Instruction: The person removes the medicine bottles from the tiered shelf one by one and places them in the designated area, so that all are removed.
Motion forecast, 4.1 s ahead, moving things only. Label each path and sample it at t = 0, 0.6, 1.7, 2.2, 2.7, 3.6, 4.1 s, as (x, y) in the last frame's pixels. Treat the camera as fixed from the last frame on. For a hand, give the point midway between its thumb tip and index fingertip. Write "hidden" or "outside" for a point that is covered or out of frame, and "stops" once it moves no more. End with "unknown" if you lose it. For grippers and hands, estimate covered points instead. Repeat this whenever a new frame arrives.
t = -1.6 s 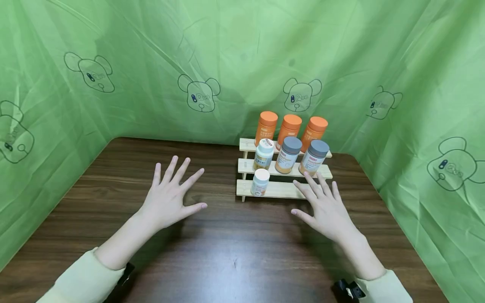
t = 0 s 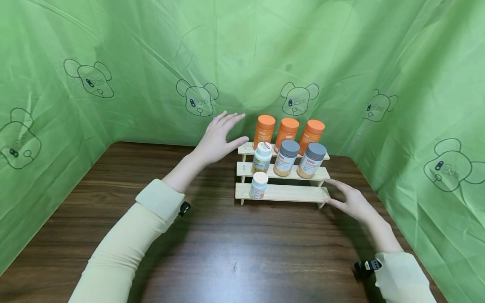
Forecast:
orange medicine bottle: (264, 132) (264, 132) (264, 132) (264, 132) (263, 132) (253, 131) (241, 134)
left hand: (245, 126) (259, 110) (263, 120) (263, 120) (262, 120) (253, 117) (240, 120)

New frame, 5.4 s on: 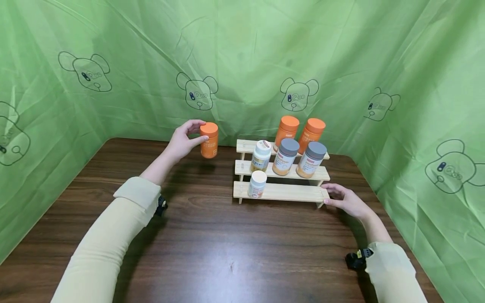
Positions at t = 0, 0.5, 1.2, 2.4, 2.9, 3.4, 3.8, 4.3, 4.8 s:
orange medicine bottle: (209, 141) (208, 145) (204, 149) stops
left hand: (204, 129) (202, 135) (198, 140) (201, 131) (211, 124) (226, 117) (241, 113) (262, 112) (279, 114)

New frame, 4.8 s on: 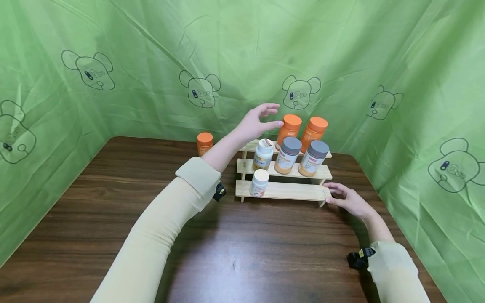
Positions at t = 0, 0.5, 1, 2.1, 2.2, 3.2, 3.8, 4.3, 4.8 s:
orange medicine bottle: (289, 130) (289, 130) (289, 130) (289, 126) (288, 124) (282, 119) (276, 118) (262, 114) (246, 116)
left hand: (282, 113) (291, 119) (295, 118) (293, 114) (292, 112) (287, 105) (281, 104) (264, 100) (247, 101)

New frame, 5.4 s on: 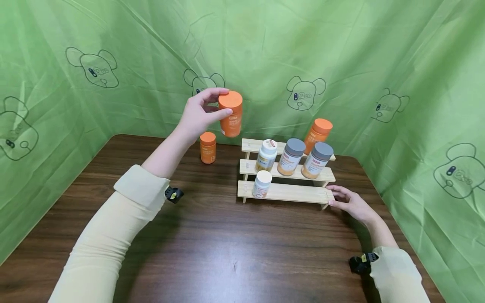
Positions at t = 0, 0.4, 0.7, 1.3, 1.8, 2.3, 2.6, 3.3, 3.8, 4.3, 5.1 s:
orange medicine bottle: (230, 114) (215, 114) (207, 116) (193, 124) (189, 134) (190, 143) stops
left hand: (228, 100) (211, 101) (201, 103) (184, 113) (181, 123) (182, 131) (182, 133) (183, 135) (181, 133) (178, 127) (198, 119)

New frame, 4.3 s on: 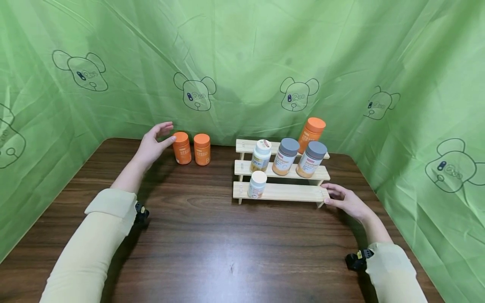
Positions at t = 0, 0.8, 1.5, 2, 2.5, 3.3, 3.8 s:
left hand: (170, 130) (190, 120) (217, 119) (244, 120) (275, 118) (309, 116) (313, 121)

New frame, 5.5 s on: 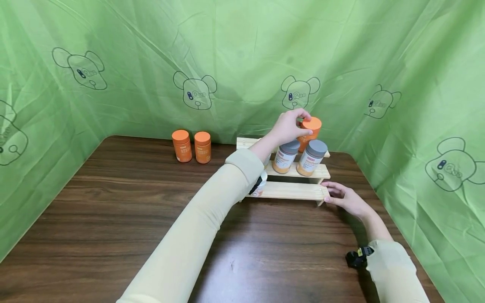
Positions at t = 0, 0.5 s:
left hand: (311, 126) (308, 115)

